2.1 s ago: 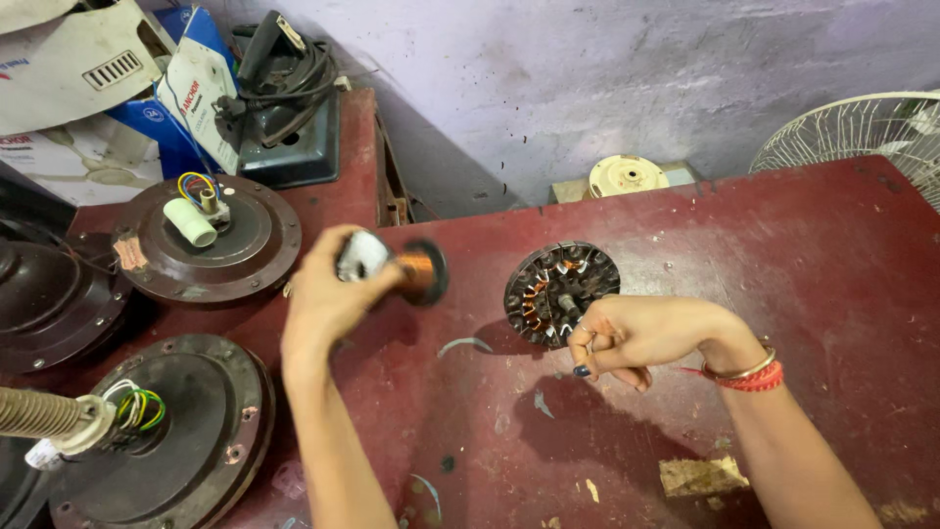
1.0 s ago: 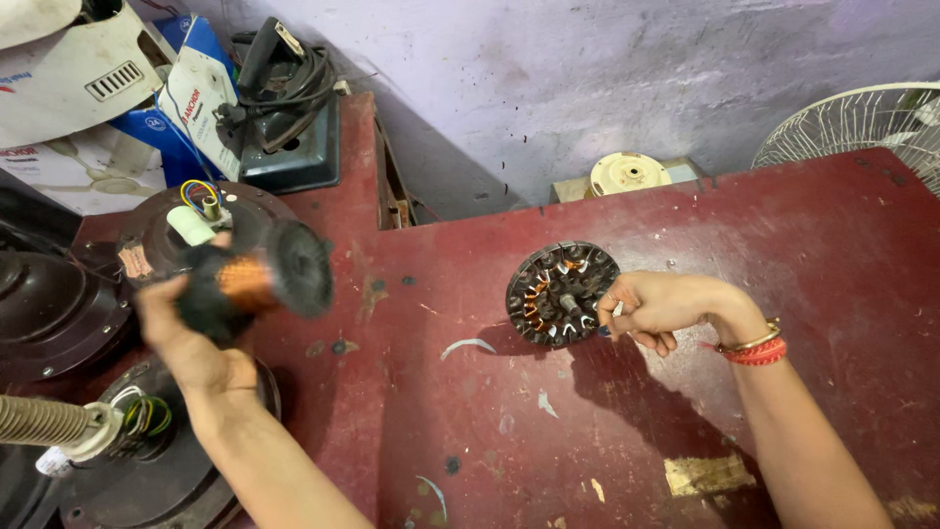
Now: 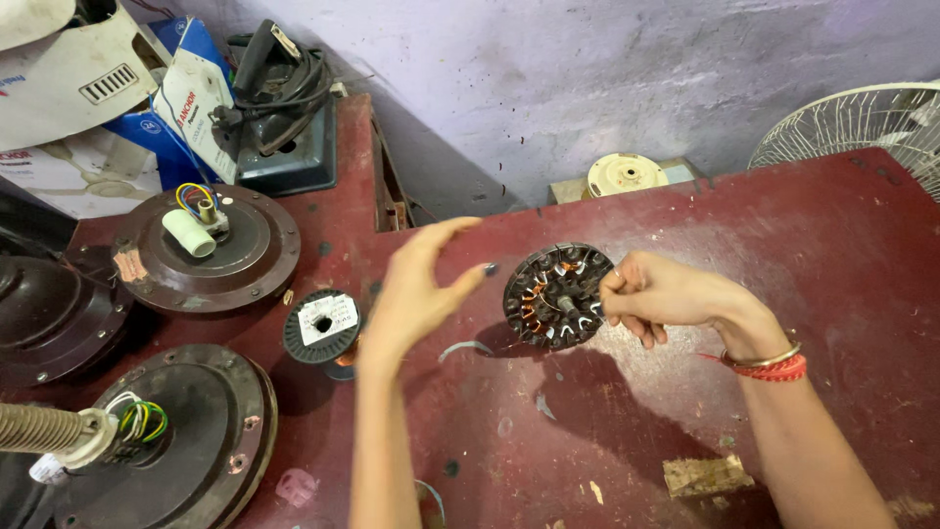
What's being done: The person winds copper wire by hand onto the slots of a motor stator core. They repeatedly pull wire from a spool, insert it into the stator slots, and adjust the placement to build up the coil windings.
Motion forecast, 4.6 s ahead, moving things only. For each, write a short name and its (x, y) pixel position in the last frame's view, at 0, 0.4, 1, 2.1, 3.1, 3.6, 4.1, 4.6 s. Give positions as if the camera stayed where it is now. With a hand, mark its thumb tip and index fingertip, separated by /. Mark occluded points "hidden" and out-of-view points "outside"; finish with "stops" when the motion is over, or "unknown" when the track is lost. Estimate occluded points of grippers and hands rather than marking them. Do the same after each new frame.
thin copper wire strand: hidden hidden hidden hidden (507, 339) (422, 361) stops
left hand: (482, 273)/(471, 220) (543, 274)/(549, 238) (553, 274)/(554, 237) (551, 290)/(546, 254) (530, 260)/(547, 250) (543, 265)/(556, 244) (544, 273)/(556, 259) (544, 274)/(556, 269)
right hand: (606, 311)/(626, 328) (609, 273)/(618, 293) (587, 254)/(558, 216) (574, 273)/(545, 240) (555, 290)/(525, 254) (555, 292)/(527, 247) (554, 291)/(535, 245) (558, 287)/(541, 241)

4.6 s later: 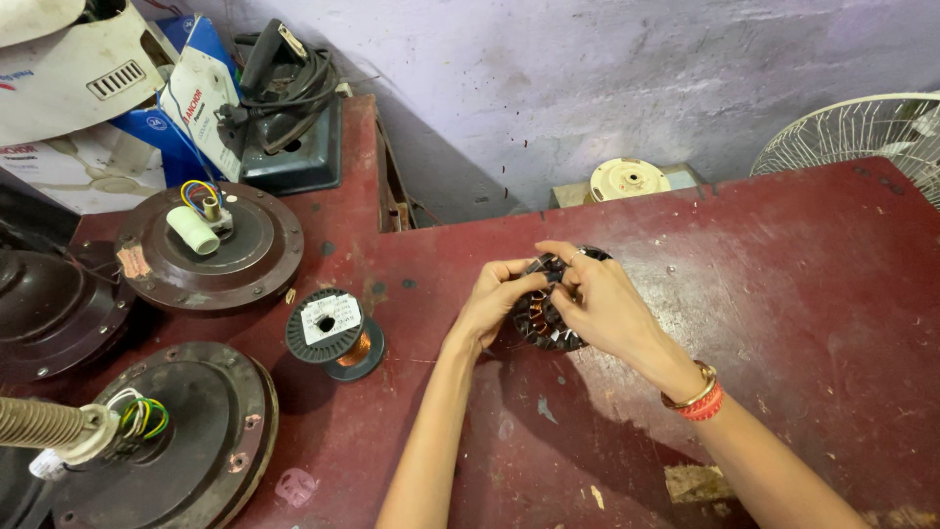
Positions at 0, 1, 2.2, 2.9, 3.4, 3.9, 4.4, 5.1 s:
thin copper wire strand: (420, 361) (515, 346) (531, 370) (531, 356) (605, 287) (584, 244) hidden hidden
left hand: (545, 278)/(557, 274) (545, 285)/(537, 269) (550, 287)/(557, 261) (550, 286)/(555, 260) (551, 288)/(557, 262) (549, 284)/(551, 264) (554, 284)/(556, 261) (551, 295)/(566, 240)
right hand: (560, 291)/(543, 246) (598, 316)/(587, 313) (621, 378)/(601, 380) (656, 255)/(611, 250) (619, 228)/(596, 191) (595, 245)/(582, 182) (578, 247)/(565, 203) (590, 236)/(555, 211)

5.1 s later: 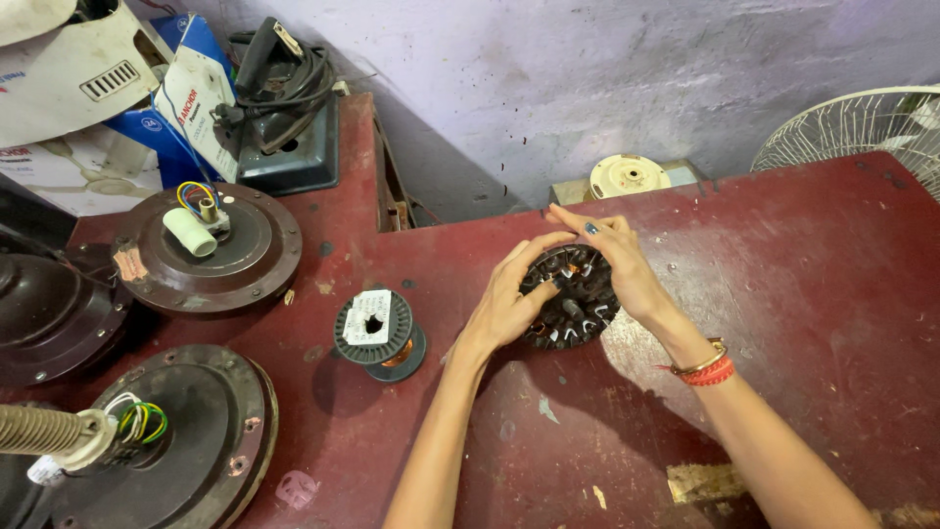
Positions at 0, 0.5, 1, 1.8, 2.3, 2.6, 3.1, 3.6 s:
left hand: (552, 293)/(566, 238) (551, 290)/(548, 231) (554, 283)/(555, 239) (558, 287)/(553, 226) (658, 443)/(655, 388) (661, 512)/(662, 453) (643, 503)/(649, 439) (540, 277)/(534, 244)
right hand: (590, 233)/(555, 208) (581, 240)/(552, 210) (595, 242)/(579, 216) (576, 252)/(565, 235) stops

